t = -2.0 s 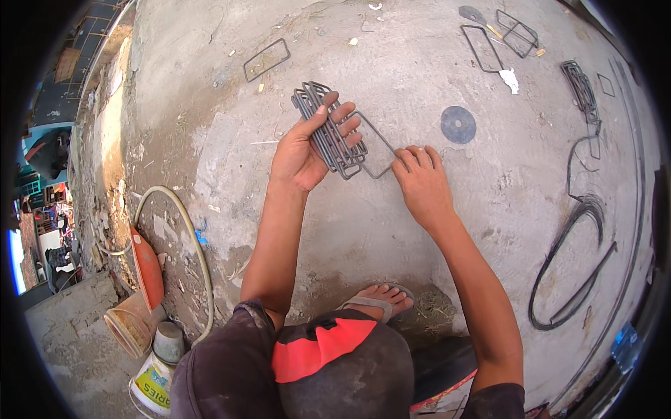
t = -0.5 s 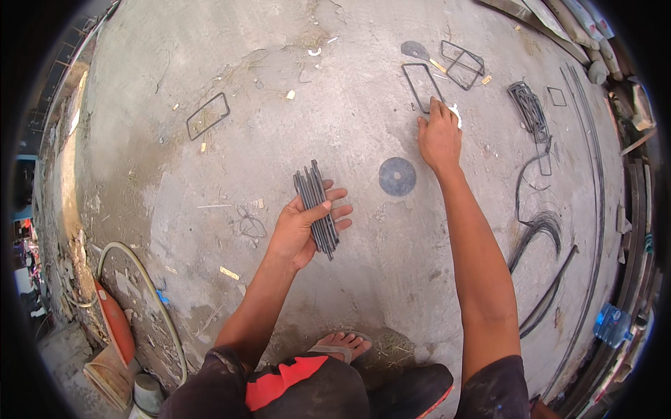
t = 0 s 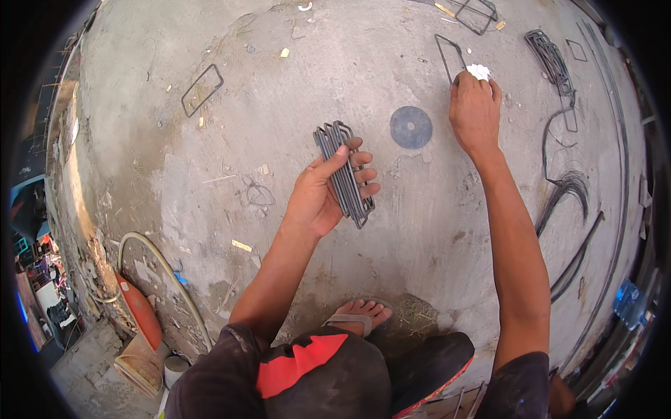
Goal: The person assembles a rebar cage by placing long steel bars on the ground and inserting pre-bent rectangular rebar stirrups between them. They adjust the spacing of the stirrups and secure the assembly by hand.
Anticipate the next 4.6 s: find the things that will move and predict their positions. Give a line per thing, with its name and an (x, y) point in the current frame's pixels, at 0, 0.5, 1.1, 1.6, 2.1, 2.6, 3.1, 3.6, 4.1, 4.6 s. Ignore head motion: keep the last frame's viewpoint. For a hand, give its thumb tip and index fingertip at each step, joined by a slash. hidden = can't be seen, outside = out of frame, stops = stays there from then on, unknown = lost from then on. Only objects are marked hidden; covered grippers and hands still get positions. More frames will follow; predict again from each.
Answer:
bundle of rectangular rebar stirrups: (343, 174) (377, 202) (172, 113) (196, 91) (251, 100) (531, 386) (509, 406) (498, 405) (464, 393) (469, 375)
rectangular rebar stirrup: (452, 60) (430, 231) hidden hidden hidden hidden hidden hidden hidden hidden
rectangular rebar stirrup: (202, 90) (202, 90) (202, 90) (215, 81) (257, 95) (539, 369) outside (511, 402) (471, 387) (477, 359)
left hand: (340, 146)/(356, 145) (388, 180)/(402, 181) (191, 94)/(189, 102) (221, 86)/(204, 88) (270, 90)/(259, 93) (553, 386)/(545, 383) (534, 412)/(536, 400) (523, 413)/(528, 397) (480, 396)/(481, 386) (490, 375)/(490, 367)
right hand: (457, 86)/(462, 85) (430, 162)/(425, 171) (503, 258)/(499, 246) (491, 351)/(490, 345) (519, 383)/(520, 376) (499, 405)/(509, 392) outside outside/(494, 413) (464, 408)/(464, 397) (470, 407)/(480, 393)

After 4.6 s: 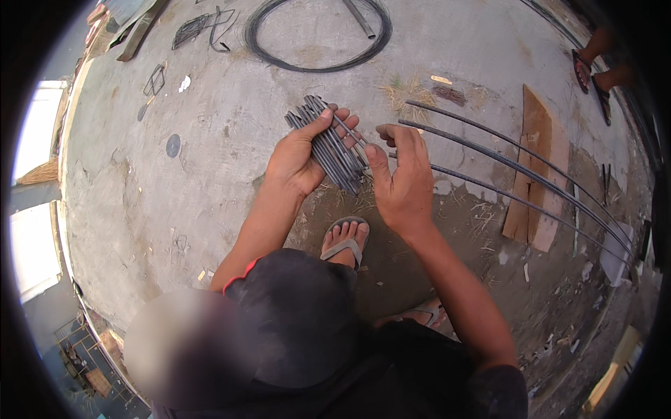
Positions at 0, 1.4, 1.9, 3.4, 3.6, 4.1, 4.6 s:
bundle of rectangular rebar stirrups: (326, 145) (398, 138) (430, 142) (428, 133) (468, 147) (510, 169) (510, 169)
left hand: (329, 113)/(340, 112) (409, 120)/(412, 120) (436, 111)/(441, 123) (393, 100)/(405, 106) (371, 86)/(392, 92) (399, 91)/(417, 98) (397, 89)/(413, 102)
right hand: (368, 150)/(386, 131) (444, 227)/(452, 203) (469, 182)/(476, 168) (440, 141)/(450, 124) (475, 160)/(486, 143) (454, 154)/(470, 145) (397, 153)/(402, 158)

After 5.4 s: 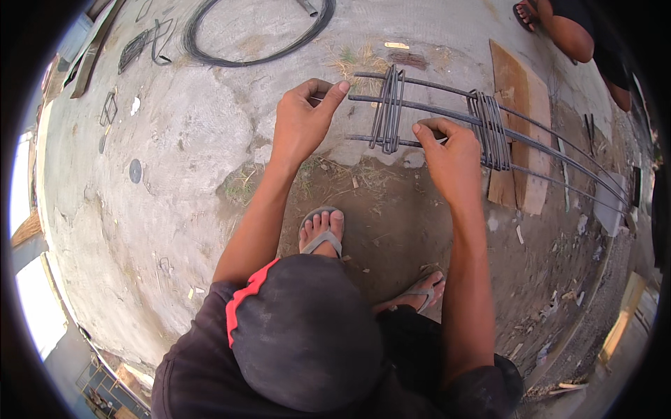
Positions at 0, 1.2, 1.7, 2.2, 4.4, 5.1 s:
bundle of rectangular rebar stirrups: (490, 131) (483, 130) (486, 135) (486, 135) (486, 135) (476, 127)
short straight steel rod: hidden hidden hidden hidden (612, 239) (487, 115)
left hand: (348, 88)/(335, 100) (356, 88)/(356, 109) (334, 87)/(335, 96) (310, 75)/(306, 85) (446, 84)/(416, 79) (425, 54)/(400, 53)
right hand: (415, 128)/(422, 126) (493, 134)/(499, 134) (579, 210)/(578, 214) (506, 286)/(499, 290) (594, 245)/(591, 240) (474, 136)/(497, 151)

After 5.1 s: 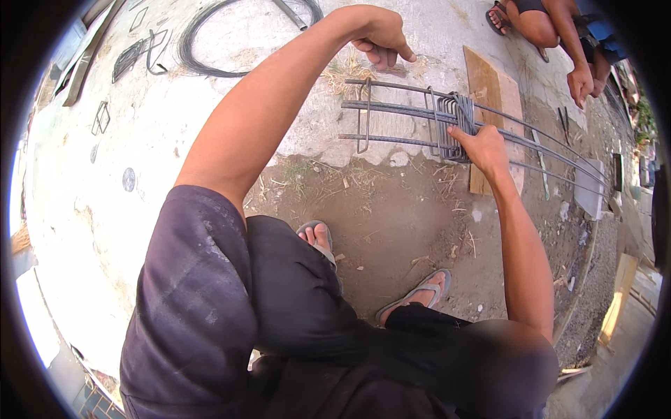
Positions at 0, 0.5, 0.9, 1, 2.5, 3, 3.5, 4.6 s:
bundle of rectangular rebar stirrups: (455, 126) (495, 133) (496, 139) stops
rectangular rebar stirrup: (432, 120) (432, 120) (448, 124) (449, 127) (454, 129) stops
short straight steel rod: (464, 113) (495, 113) (447, 106) (444, 107) (405, 151) (405, 151) (408, 151) (412, 155)
set of long steel rebars: (503, 134) (503, 134) (507, 137) (508, 137) (489, 128) stops
left hand: (408, 62)/(386, 62) (364, 124)/(347, 124) (371, 145)/(353, 148) (368, 147)/(351, 149) (363, 133)/(356, 140) (364, 134)/(356, 141) (371, 134)/(364, 140) (352, 77)/(354, 83)
right hand: (454, 132)/(476, 146) (481, 128)/(492, 133) (450, 127)/(457, 130) (450, 129)/(458, 131) (406, 149)/(398, 157) (404, 147)/(397, 157) (410, 147)/(402, 156) (413, 150)/(407, 158)

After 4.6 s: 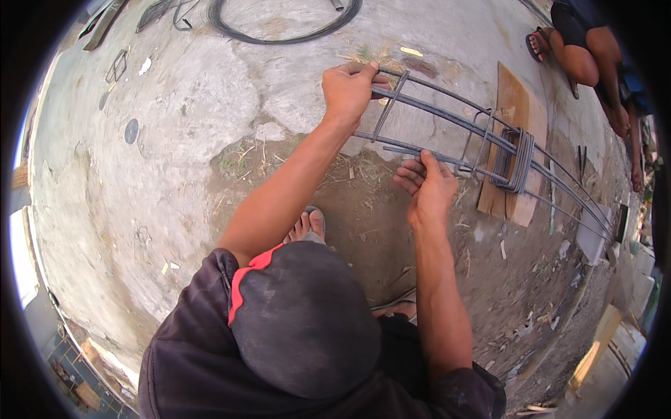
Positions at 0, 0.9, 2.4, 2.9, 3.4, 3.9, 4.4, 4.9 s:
short straight steel rod: (425, 156) (422, 153) (421, 154) (422, 155) (420, 154) (427, 155) (427, 151) (433, 172)
left hand: (378, 63)/(379, 70) (388, 114)/(381, 122) (387, 123)/(377, 133) (386, 123)/(378, 132) (383, 119)/(372, 128) (483, 144)/(460, 128) (467, 132)/(451, 129) (516, 158)/(489, 145)
right hand: (427, 151)/(419, 158) (426, 149)/(418, 156) (425, 151)/(413, 159) (423, 152)/(411, 160) (418, 149)/(407, 156) (417, 147)/(405, 157) (413, 144)/(402, 155) (429, 167)/(417, 181)

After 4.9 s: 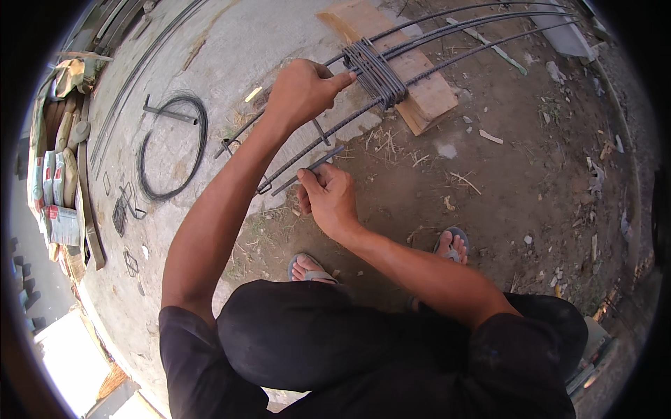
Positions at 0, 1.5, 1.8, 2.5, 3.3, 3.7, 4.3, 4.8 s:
bundle of rectangular rebar stirrups: (374, 73) (373, 72) (370, 73) (379, 62) (434, 37) (446, 34) stops
rectangular rebar stirrup: hidden (350, 85) (350, 85) (350, 85) (350, 85) (356, 82) (381, 66) (381, 66)
short straight steel rod: (308, 171) hidden hidden (384, 33) (453, 13) (358, 71) (403, 4) (381, 114)
left hand: (355, 78)/(330, 97) (351, 139)/(356, 131) (328, 101)/(322, 87) (303, 93)/(304, 68) (304, 92)/(306, 65) (343, 93)/(353, 87) (372, 142)/(361, 141) (308, 121)/(316, 108)
right hand: (299, 172)/(305, 188) (363, 66)/(385, 45) (369, 72)/(391, 46) (390, 60)/(400, 43) (437, 28)/(451, 23) (368, 86)/(380, 77) outside (367, 108)/(366, 121)

